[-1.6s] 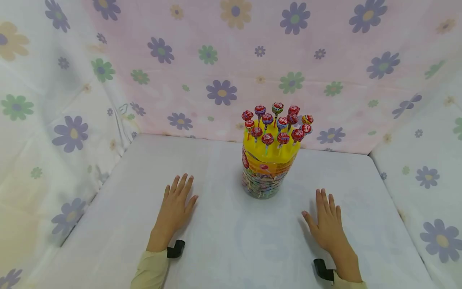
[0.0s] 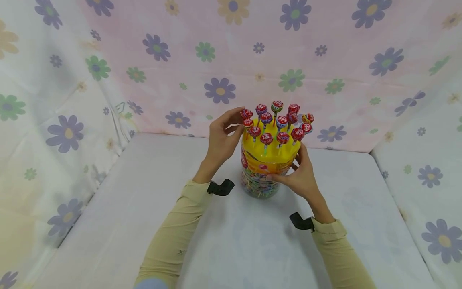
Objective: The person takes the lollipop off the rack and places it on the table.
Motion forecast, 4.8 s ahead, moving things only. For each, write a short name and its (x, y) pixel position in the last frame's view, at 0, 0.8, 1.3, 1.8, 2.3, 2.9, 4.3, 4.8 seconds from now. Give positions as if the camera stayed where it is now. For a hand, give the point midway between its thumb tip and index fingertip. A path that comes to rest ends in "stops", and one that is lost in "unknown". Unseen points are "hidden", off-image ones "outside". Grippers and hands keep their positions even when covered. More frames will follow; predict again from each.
red lollipop with green stick: (247, 115) (237, 105) (223, 117) (218, 135) (217, 149) (218, 158) stops
left hand: (240, 117) (233, 108) (219, 119) (214, 138) (214, 152) (214, 160) (228, 136) (241, 127)

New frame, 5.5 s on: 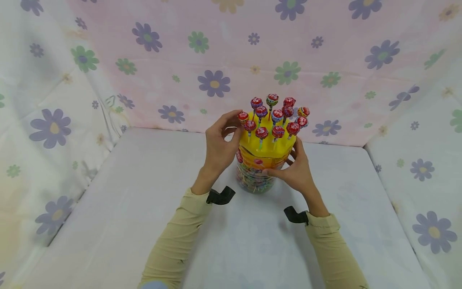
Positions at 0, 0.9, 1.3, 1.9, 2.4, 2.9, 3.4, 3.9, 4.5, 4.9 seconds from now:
red and yellow lollipop with orange stick: (243, 117) (231, 106) (220, 117) (211, 140) (205, 151) (205, 154) stops
left hand: (238, 120) (226, 109) (217, 119) (207, 141) (201, 153) (201, 157) (203, 156) (202, 157) (204, 150) (219, 137)

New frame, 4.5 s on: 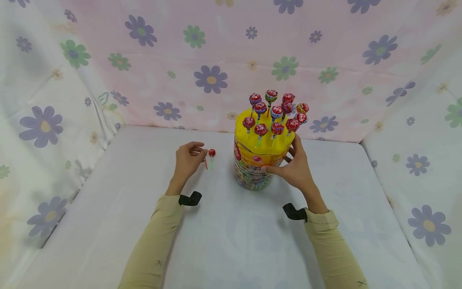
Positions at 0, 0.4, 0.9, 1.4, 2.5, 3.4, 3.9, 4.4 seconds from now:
dark red lollipop with yellow stick: (248, 123) (248, 123) (248, 124) (250, 123) (214, 124) (193, 150) (195, 151) (197, 153)
left hand: (202, 148) (217, 134) (239, 128) (243, 127) (209, 130) (189, 153) stops

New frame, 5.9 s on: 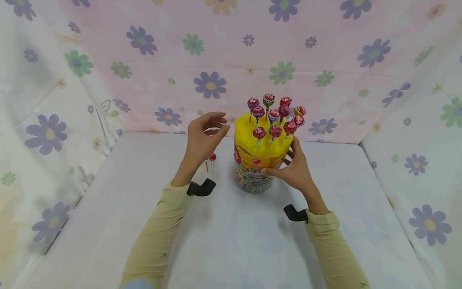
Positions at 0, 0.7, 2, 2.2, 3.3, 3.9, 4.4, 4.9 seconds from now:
purple lollipop with orange stick: (253, 104) (253, 104) (233, 103) (226, 108) (196, 145) (188, 154) (192, 157) (192, 157)
left hand: (222, 121) (246, 107) (229, 106) (223, 111) (193, 147) (185, 156) stops

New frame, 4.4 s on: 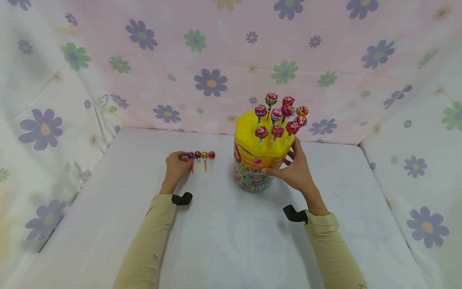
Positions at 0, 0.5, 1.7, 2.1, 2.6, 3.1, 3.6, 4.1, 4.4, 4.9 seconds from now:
red lollipop with green stick: (261, 132) (261, 132) (261, 132) (261, 132) (263, 131) (263, 130) (255, 125) (239, 130) (231, 133) (209, 144)
left hand: (185, 157) (186, 156) (219, 144) (241, 138) (256, 134) (257, 133) (250, 129) (235, 133) (227, 136) (206, 147)

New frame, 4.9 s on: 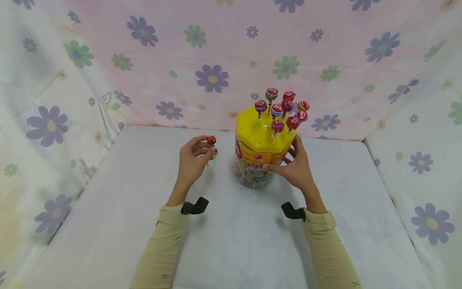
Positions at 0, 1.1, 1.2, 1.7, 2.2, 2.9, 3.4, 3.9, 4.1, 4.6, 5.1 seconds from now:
red lollipop with green stick: (211, 140) (185, 152) stops
purple lollipop with green stick: (261, 106) (261, 106) (261, 106) (261, 106) (261, 106) (261, 106) (260, 106) (260, 105) (261, 105) (257, 100) (232, 108)
left hand: (207, 143) (180, 154) (180, 153) (182, 153) (186, 141) (231, 113) (252, 111) (254, 109) (255, 109) (251, 106) (227, 112)

